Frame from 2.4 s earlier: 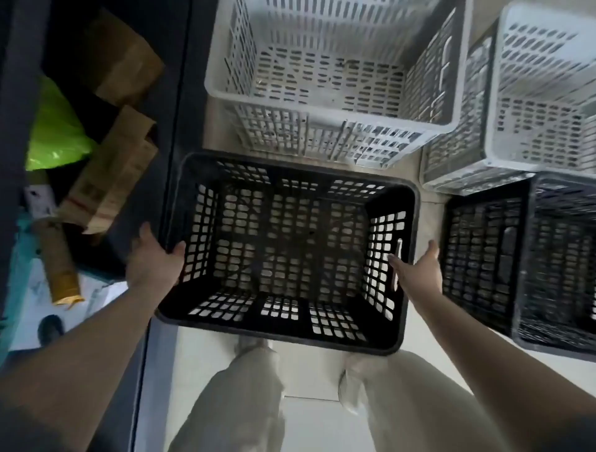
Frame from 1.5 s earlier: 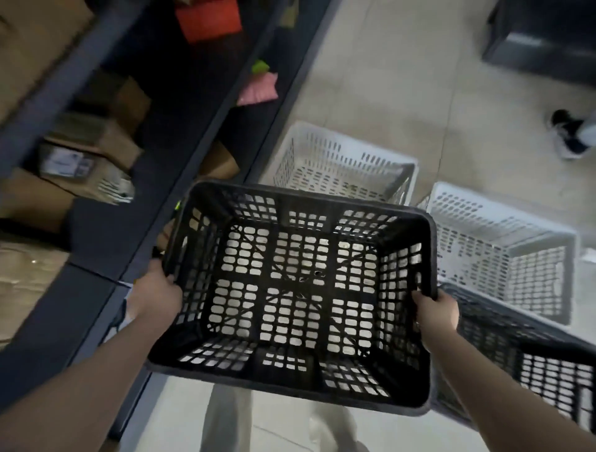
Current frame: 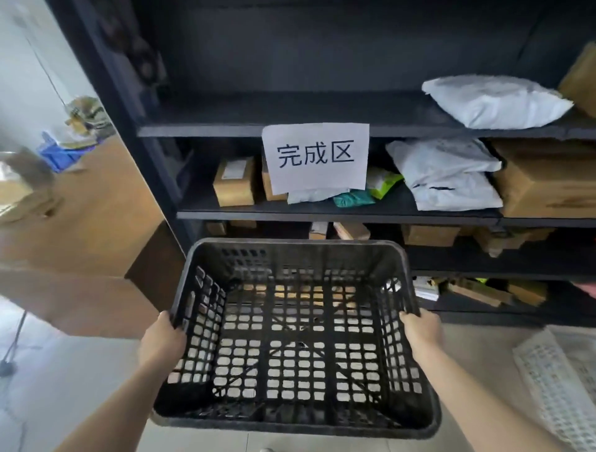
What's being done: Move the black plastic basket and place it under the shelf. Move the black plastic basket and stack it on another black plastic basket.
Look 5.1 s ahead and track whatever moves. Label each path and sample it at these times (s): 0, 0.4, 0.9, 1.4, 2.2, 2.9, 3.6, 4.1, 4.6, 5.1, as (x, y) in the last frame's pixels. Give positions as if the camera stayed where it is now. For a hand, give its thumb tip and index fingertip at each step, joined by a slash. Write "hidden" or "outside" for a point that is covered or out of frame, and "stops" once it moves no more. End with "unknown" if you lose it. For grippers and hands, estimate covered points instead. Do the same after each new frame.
black plastic basket: (298, 338) (257, 333) (275, 344) (285, 353) (293, 333) (293, 333) hidden hidden hidden hidden
left hand: (179, 327)/(175, 324) (166, 342)/(171, 335) (212, 354)/(212, 350) (232, 361)/(232, 359) (278, 301)/(270, 293) (461, 327)/(453, 291) outside outside outside outside
right hand: (407, 314)/(402, 320) (346, 333)/(346, 336) (335, 340)/(335, 343) (335, 351)/(335, 354) (334, 310)/(354, 304) (569, 397)/outside unknown

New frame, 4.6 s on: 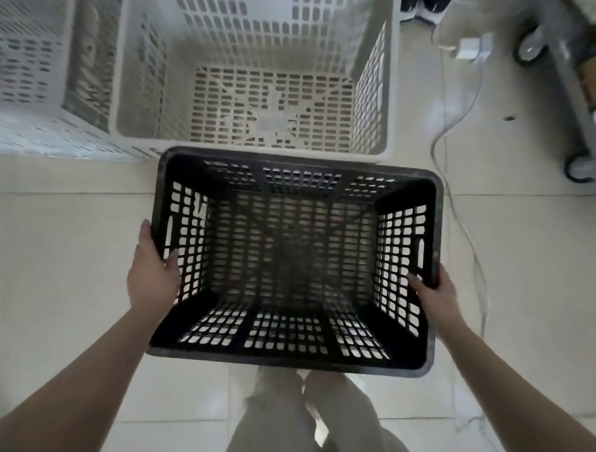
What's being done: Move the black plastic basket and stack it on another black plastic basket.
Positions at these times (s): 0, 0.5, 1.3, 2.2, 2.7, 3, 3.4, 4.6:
black plastic basket: (296, 261) (269, 326) hidden hidden hidden hidden outside outside
left hand: (174, 252)/(147, 224) (23, 326)/(20, 291) unknown
right hand: (408, 277)/(414, 264) (481, 331)/(476, 300) unknown

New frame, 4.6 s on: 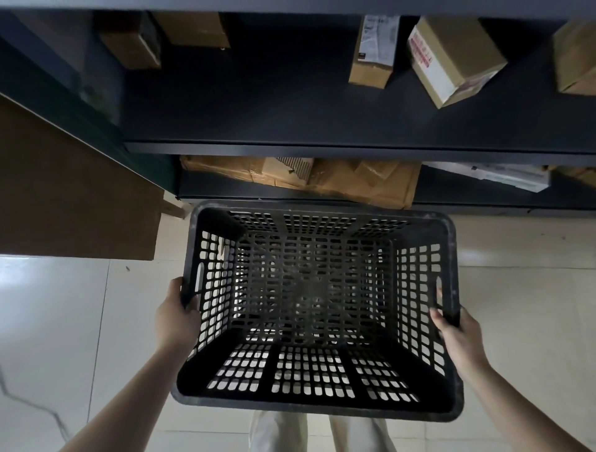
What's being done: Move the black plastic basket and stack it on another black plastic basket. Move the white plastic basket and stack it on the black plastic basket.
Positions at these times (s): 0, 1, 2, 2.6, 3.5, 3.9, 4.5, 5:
black plastic basket: (319, 308) (313, 304) (316, 307) (354, 369) stops
left hand: (190, 304)/(187, 282) (185, 301)/(182, 283) (203, 300)/(177, 279) outside unknown
right hand: (433, 308)/(433, 309) (426, 305)/(430, 311) (422, 302)/(443, 286) outside unknown

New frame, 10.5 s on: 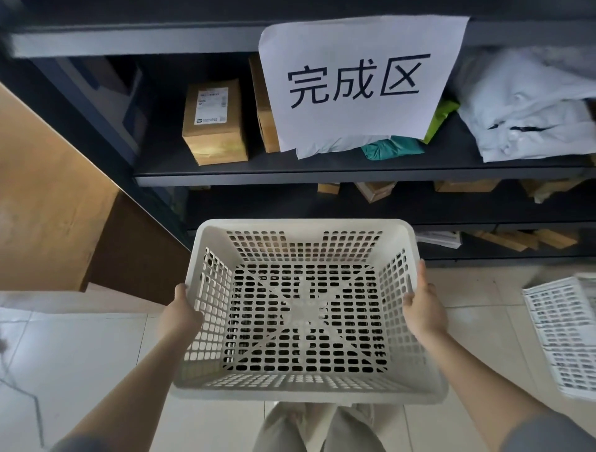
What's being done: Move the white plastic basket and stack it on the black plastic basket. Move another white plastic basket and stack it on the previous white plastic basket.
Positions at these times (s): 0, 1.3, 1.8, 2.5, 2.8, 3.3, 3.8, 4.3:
white plastic basket: (307, 310) (516, 289) hidden hidden hidden hidden hidden hidden
white plastic basket: (564, 334) (564, 334) (564, 334) (564, 334) (564, 334) (570, 335) (569, 338) outside
left hand: (183, 318)/(184, 287) outside outside outside outside outside outside outside
right hand: (409, 293)/(426, 259) outside outside outside outside outside outside outside

